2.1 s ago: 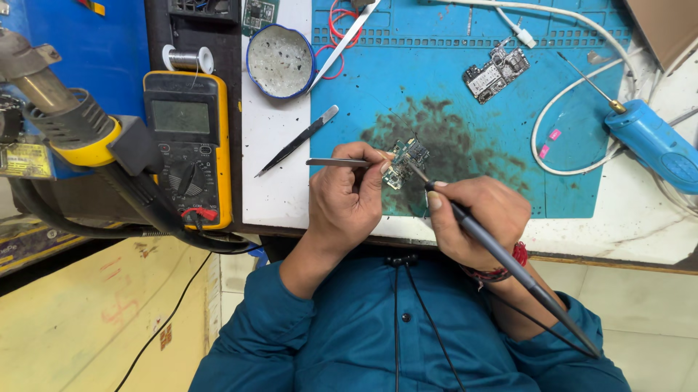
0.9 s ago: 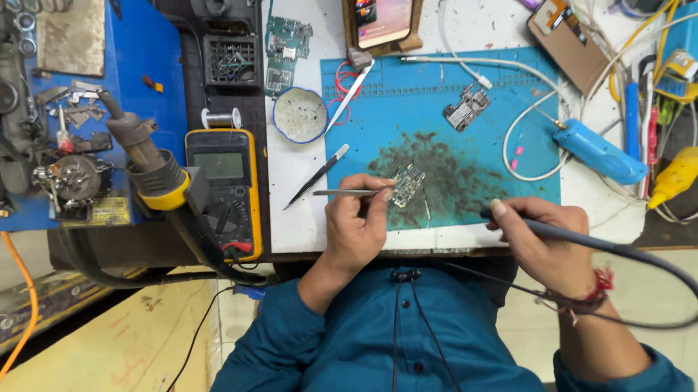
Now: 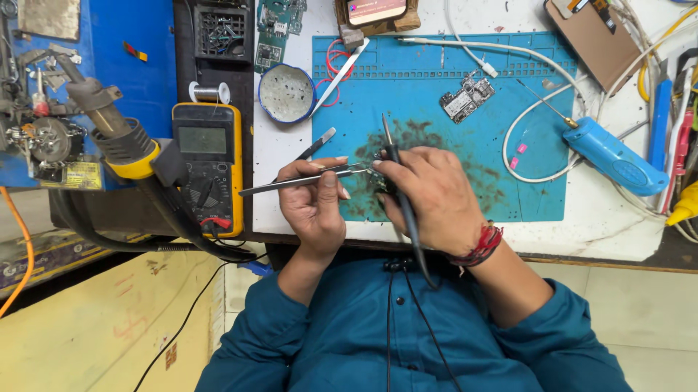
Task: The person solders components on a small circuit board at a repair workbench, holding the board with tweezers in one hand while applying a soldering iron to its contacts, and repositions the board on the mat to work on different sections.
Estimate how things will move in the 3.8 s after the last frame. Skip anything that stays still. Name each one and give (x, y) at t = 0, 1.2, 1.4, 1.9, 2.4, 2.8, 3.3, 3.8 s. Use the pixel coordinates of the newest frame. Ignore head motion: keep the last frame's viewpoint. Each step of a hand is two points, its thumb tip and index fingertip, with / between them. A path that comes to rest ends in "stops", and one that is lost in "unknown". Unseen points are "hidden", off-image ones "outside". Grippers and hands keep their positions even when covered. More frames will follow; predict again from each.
grey soldering iron: (406, 207) (454, 214) (449, 207) (466, 208) stops
silver metal tweezers: (305, 180) (338, 168) stops
left hand: (330, 174)/(315, 166) (370, 165)/(360, 158) stops
right hand: (384, 198)/(382, 160) (413, 185)/(419, 175) (410, 184)/(419, 171) (416, 184)/(421, 181) stops

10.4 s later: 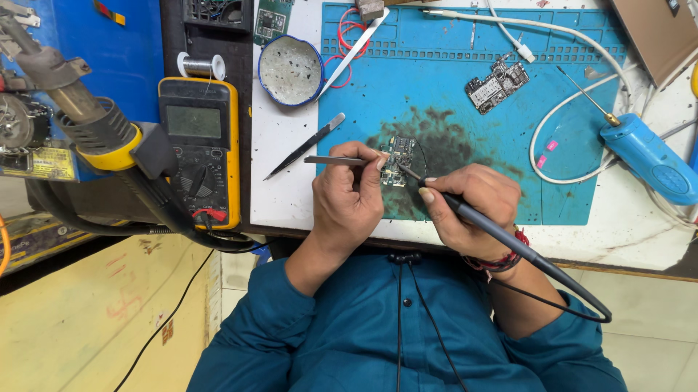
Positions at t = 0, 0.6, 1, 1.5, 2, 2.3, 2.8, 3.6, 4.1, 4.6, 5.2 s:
grey soldering iron: (481, 221) (480, 220) (479, 221) (480, 219) (482, 219) (482, 220) (484, 219) (474, 217) (440, 214) (486, 217) (467, 234)
right hand: (423, 187)/(433, 183) (421, 188)/(433, 182) (421, 187)/(433, 181) (423, 185)/(434, 183) (424, 185)/(436, 181) (425, 184)/(437, 182) (426, 185)/(438, 183) (428, 180)/(433, 163) (421, 183)/(422, 165) (434, 184)/(446, 173) (414, 197)/(426, 189)

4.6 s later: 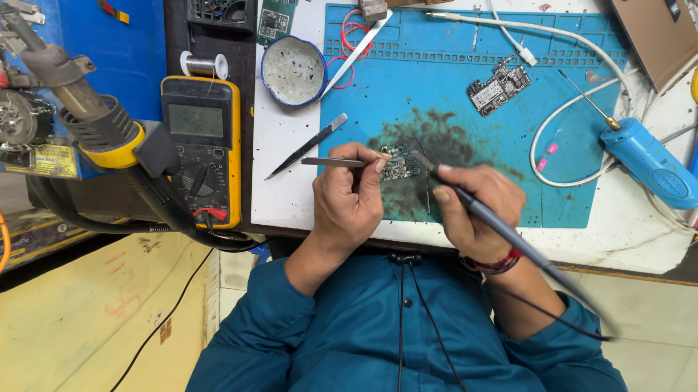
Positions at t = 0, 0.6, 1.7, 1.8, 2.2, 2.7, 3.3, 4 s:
grey soldering iron: (487, 217) (468, 233) stops
right hand: (435, 183)/(447, 172) (415, 196)/(427, 189) stops

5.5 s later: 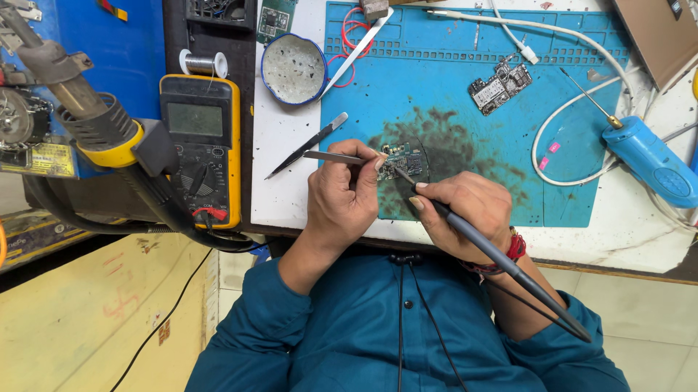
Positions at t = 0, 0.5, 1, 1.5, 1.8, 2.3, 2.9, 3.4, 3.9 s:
grey soldering iron: (467, 229) (466, 229) (465, 229) (465, 228) (465, 228) (465, 227) (467, 229) (448, 231) (470, 217)
right hand: (414, 197)/(424, 188) (414, 197)/(424, 188) (414, 197)/(424, 188) (412, 196)/(424, 187) (413, 197)/(423, 188) (413, 195)/(425, 186) (414, 196)/(426, 187) (414, 189)/(417, 176) (431, 180)/(446, 163)

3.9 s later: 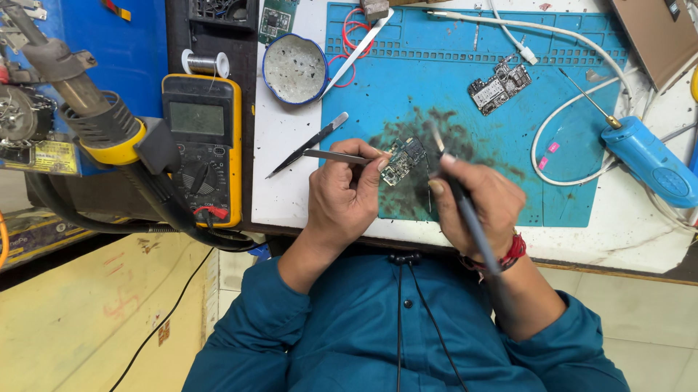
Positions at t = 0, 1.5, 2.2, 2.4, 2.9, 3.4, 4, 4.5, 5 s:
grey soldering iron: (469, 215) (467, 228) (467, 227) (468, 228) (465, 228) (474, 224) (470, 226) stops
right hand: (430, 178)/(445, 161) (425, 192)/(430, 186) (424, 193)/(428, 186) (425, 194)/(427, 187) (424, 195)/(427, 188) (435, 186)/(447, 175) (427, 192)/(435, 187) stops

